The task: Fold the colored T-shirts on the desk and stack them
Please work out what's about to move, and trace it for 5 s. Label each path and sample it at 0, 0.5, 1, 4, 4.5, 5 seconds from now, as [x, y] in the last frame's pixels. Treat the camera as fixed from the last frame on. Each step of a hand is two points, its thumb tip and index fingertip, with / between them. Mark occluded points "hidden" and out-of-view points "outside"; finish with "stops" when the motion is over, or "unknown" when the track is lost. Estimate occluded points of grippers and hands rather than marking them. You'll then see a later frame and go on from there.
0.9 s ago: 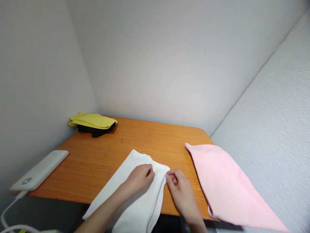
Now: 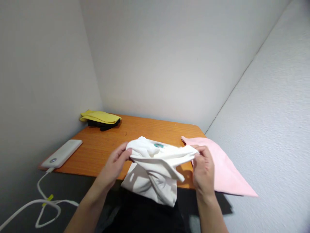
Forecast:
white T-shirt: [155, 168] [195, 136] [164, 159] [139, 163] [139, 159] [140, 155]
left hand: [133, 149]/[134, 148] [43, 68]/[57, 74] [87, 77]/[87, 74] unknown

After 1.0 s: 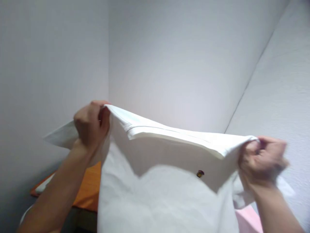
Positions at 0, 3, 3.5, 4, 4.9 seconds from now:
white T-shirt: [170, 191] [137, 193] [139, 189] [142, 184] [142, 185]
right hand: [236, 135]/[239, 131] [135, 136]/[135, 137] [135, 145]/[136, 142] [141, 158]/[145, 150] [136, 160]/[141, 150]

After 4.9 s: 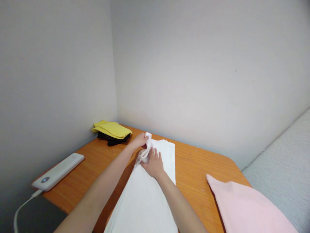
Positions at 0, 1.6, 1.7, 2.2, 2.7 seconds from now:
white T-shirt: [145, 194] outside outside [160, 202] [282, 209]
left hand: [151, 138]/[149, 139] outside [103, 225]/[128, 207] [147, 188]/[141, 192] [246, 182]/[232, 170]
right hand: [141, 162]/[148, 149] outside outside [179, 232]/outside outside

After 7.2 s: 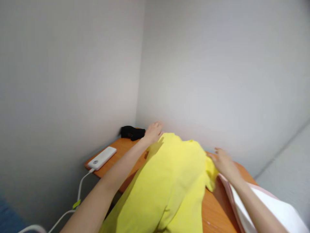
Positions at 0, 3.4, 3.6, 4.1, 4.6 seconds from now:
yellow T-shirt: [167, 188] [161, 174] [161, 174] [160, 169] [160, 178]
right hand: [204, 158]/[207, 154] [156, 150]/[160, 143] [156, 149]/[161, 143] [156, 149]/[161, 143] [157, 154]/[160, 151]

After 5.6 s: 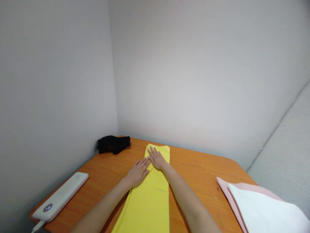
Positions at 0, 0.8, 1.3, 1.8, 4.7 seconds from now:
yellow T-shirt: [149, 197] [149, 197] [143, 221] outside outside
black printed T-shirt: [113, 144] [113, 144] [113, 144] [113, 144] [144, 198]
left hand: [150, 172]/[152, 162] [119, 197]/[119, 198] outside outside [139, 180]/[130, 187]
right hand: [149, 158]/[148, 151] [164, 230]/[160, 208] outside outside outside/[231, 219]

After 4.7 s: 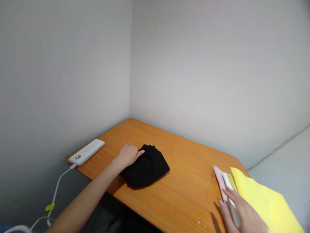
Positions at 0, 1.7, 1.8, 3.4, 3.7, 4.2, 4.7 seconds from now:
black printed T-shirt: [146, 167] outside hidden [159, 169] [161, 176] [156, 178] [142, 172]
left hand: [145, 153]/[137, 157] [111, 118]/[120, 101] [147, 112]/[151, 102] unknown

